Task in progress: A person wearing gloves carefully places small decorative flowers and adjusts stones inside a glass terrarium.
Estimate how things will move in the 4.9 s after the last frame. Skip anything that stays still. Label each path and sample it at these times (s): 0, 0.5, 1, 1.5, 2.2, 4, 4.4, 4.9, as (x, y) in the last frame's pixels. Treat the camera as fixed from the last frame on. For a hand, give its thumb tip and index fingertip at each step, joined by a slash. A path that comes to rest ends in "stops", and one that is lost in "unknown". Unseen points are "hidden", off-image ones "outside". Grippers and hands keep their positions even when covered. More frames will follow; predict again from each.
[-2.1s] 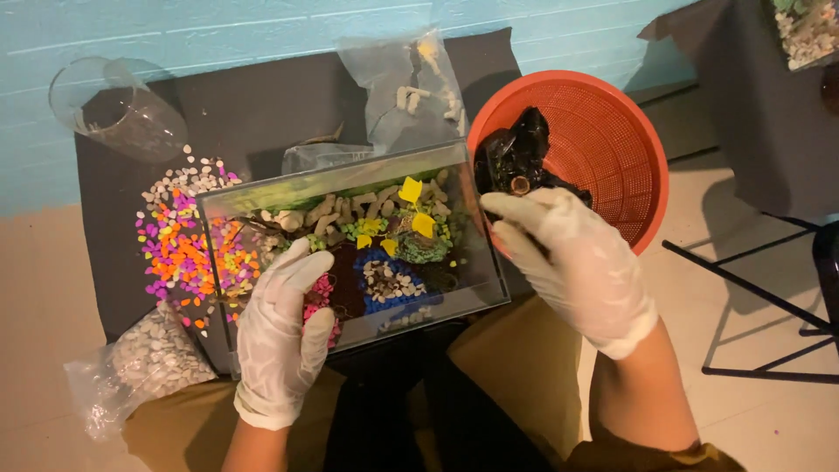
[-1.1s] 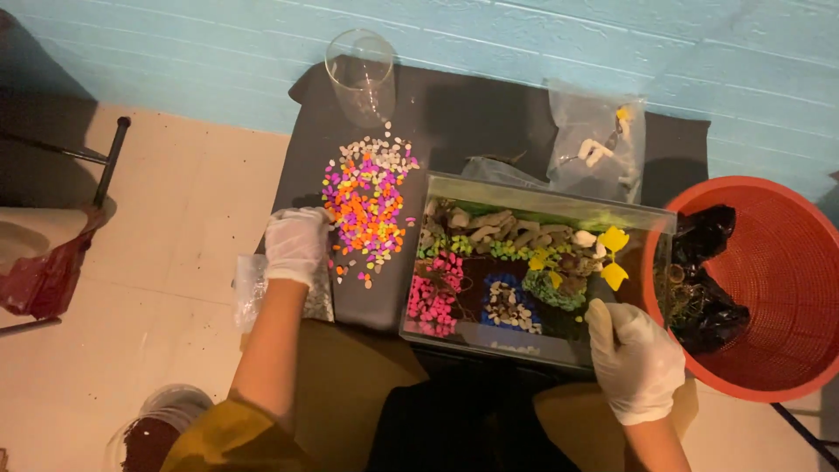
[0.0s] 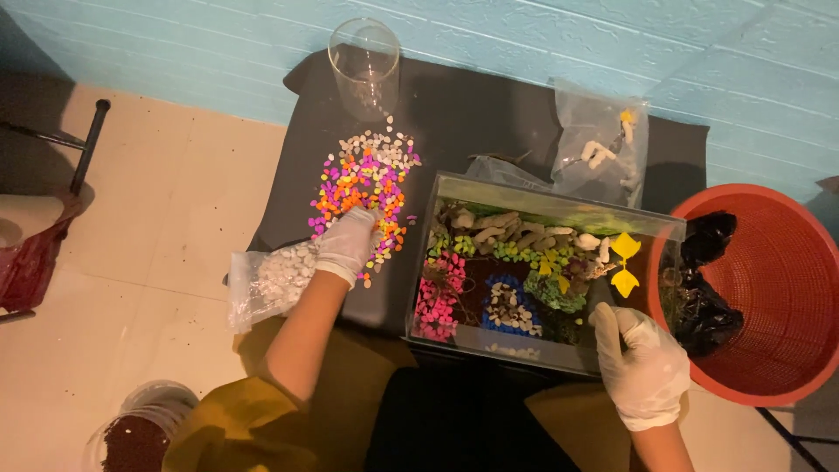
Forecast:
left hand: (377, 231)/(382, 215) (351, 232)/(377, 215) (361, 228)/(376, 212) (363, 223)/(365, 228) (364, 225)/(367, 221) (359, 208)/(371, 206) (383, 226)/(389, 220) (327, 180)/(331, 177)
right hand: (605, 310)/(600, 324) (604, 309)/(605, 329) (604, 309)/(608, 332) (607, 308)/(619, 352) (607, 309)/(622, 354) (606, 311)/(605, 336) (604, 312)/(607, 346) (604, 312)/(608, 346)

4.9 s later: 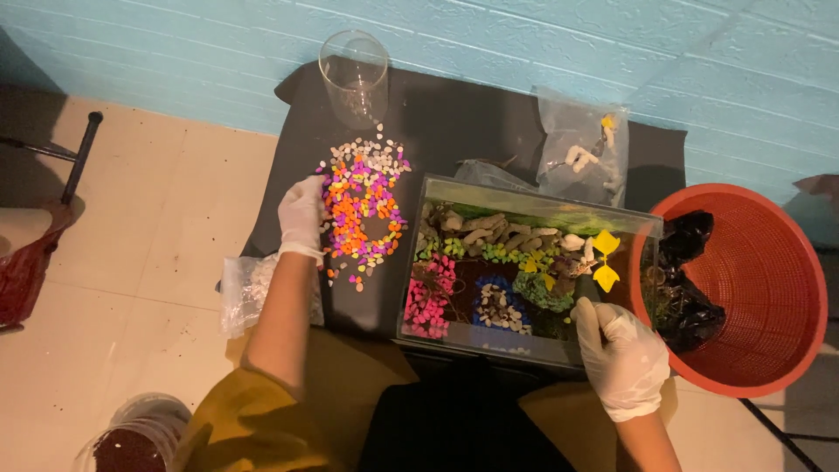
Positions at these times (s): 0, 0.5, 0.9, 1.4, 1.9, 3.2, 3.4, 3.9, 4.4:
bunch of small yellow pebbles: hidden hidden (354, 240) (536, 328) (498, 283) (539, 285) stops
left hand: (318, 183)/(321, 180) (336, 185)/(334, 190) (323, 216)/(343, 217) (520, 303)/(559, 285) (489, 262)/(498, 280) (519, 253)/(561, 260) (519, 254)/(563, 262) (517, 255)/(558, 262) (523, 257)/(568, 264)
right hand: (587, 303)/(592, 336) (590, 302)/(607, 346) (591, 301)/(595, 326) (548, 346)/(546, 338) (619, 316)/(644, 317) (611, 322)/(602, 320) (613, 325)/(597, 321) (632, 341)/(622, 346) (554, 307)/(552, 299)

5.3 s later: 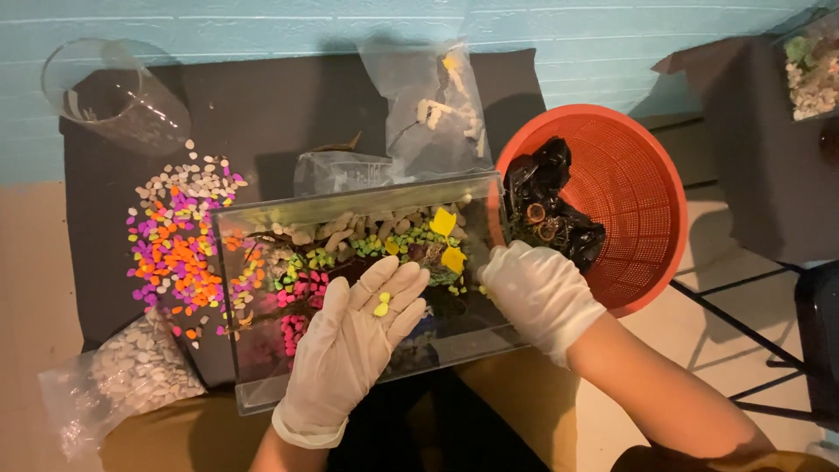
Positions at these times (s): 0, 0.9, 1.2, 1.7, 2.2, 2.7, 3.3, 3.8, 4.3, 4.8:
bunch of small yellow pebbles: (381, 304) (444, 308) (461, 309) (460, 292) (460, 292) hidden hidden hidden hidden hidden
left hand: (334, 280)/(395, 261) (339, 284)/(406, 265) (335, 281)/(403, 267) (334, 281)/(403, 266) (331, 281)/(401, 266) (352, 361)/(360, 398) (173, 216)/(176, 214) (184, 214)/(189, 206) (183, 209)/(179, 209) (136, 209)/(134, 217)
right hand: (514, 268)/(516, 278) (381, 305)/(357, 316) (459, 306)/(465, 315) (503, 278)/(508, 291) (502, 282)/(505, 272) (426, 315)/(460, 337) (436, 307)/(462, 336) stops

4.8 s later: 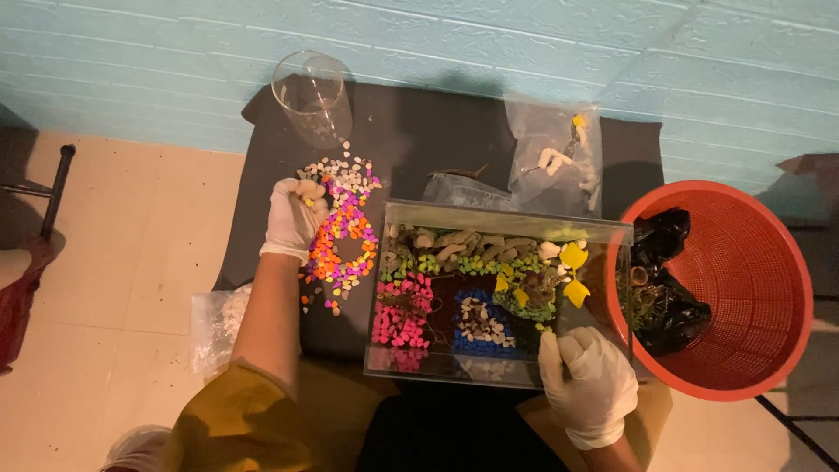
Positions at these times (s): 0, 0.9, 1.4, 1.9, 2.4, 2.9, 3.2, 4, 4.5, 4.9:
bunch of small yellow pebbles: (309, 202) (294, 206) (298, 218) (302, 233) (461, 338) (485, 331) (488, 322) (469, 339) (504, 357) (480, 331)
left hand: (304, 188)/(301, 194) (291, 192)/(294, 190) (335, 236)/(335, 223) (302, 226)/(304, 236) (462, 325)/(492, 300) (498, 318)/(538, 290) (499, 312)/(527, 283) (489, 321)/(519, 299) (511, 339)/(542, 310) (458, 298)/(486, 303)
right hand: (552, 332)/(570, 370) (553, 329)/(572, 370) (553, 329)/(574, 371) (554, 331)/(567, 362) (487, 365)/(488, 341) (519, 352)/(517, 331) (524, 338)/(528, 326) (610, 350)/(607, 335) (529, 364)/(529, 350) (595, 344)/(601, 348)

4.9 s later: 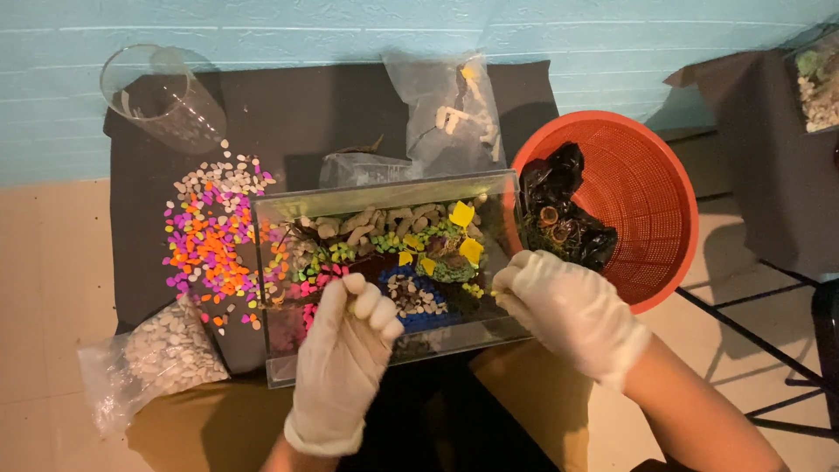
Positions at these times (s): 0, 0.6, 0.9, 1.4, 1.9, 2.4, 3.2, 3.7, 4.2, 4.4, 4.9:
bunch of small yellow pebbles: (393, 309) (358, 283) (358, 284) (367, 298) hidden hidden (474, 289) stops
left hand: (335, 288)/(362, 286) (342, 267)/(363, 273) (343, 266)/(364, 271) (348, 277)/(384, 272) (391, 303)/(426, 269) (305, 304)/(348, 265) (282, 299)/(320, 260) (280, 301)/(326, 263) (284, 300)/(327, 255) (277, 301)/(321, 259) (141, 301)/(141, 282)
right hand: (494, 296)/(502, 298) (507, 274)/(511, 273) (520, 272)/(511, 270) (451, 300)/(439, 288) (417, 304)/(406, 318) (497, 282)/(494, 287) (511, 281)/(515, 276) (542, 262)/(525, 255) (582, 251)/(537, 272) (518, 270)/(499, 303) (515, 282)/(504, 320)

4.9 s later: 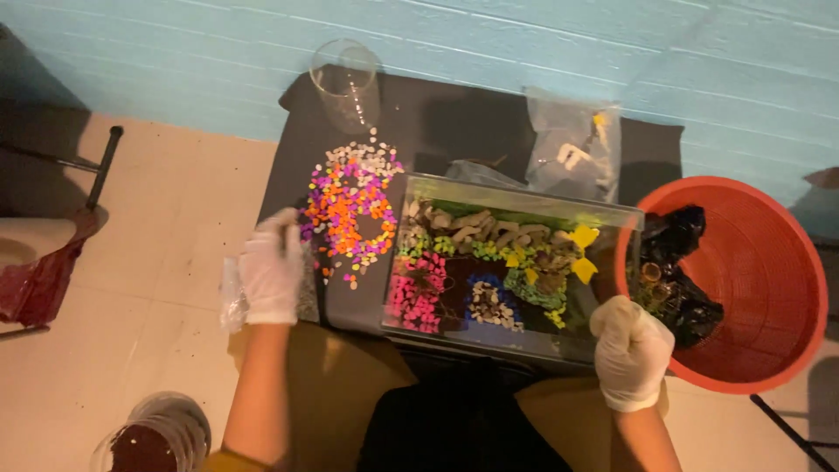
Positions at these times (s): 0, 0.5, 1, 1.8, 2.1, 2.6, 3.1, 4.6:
left hand: (291, 228)/(294, 214) (306, 201)/(306, 196) (311, 202)/(312, 192) (301, 176)/(301, 186) (316, 182)/(313, 184) (314, 179)/(313, 187) (348, 233)/(347, 238) (380, 213)/(372, 207)
right hand: (627, 301)/(601, 337) (626, 292)/(603, 342) (624, 292)/(600, 336) (626, 287)/(593, 322) (622, 287)/(591, 321) (621, 286)/(592, 323) (612, 285)/(588, 323) (606, 284)/(608, 338)

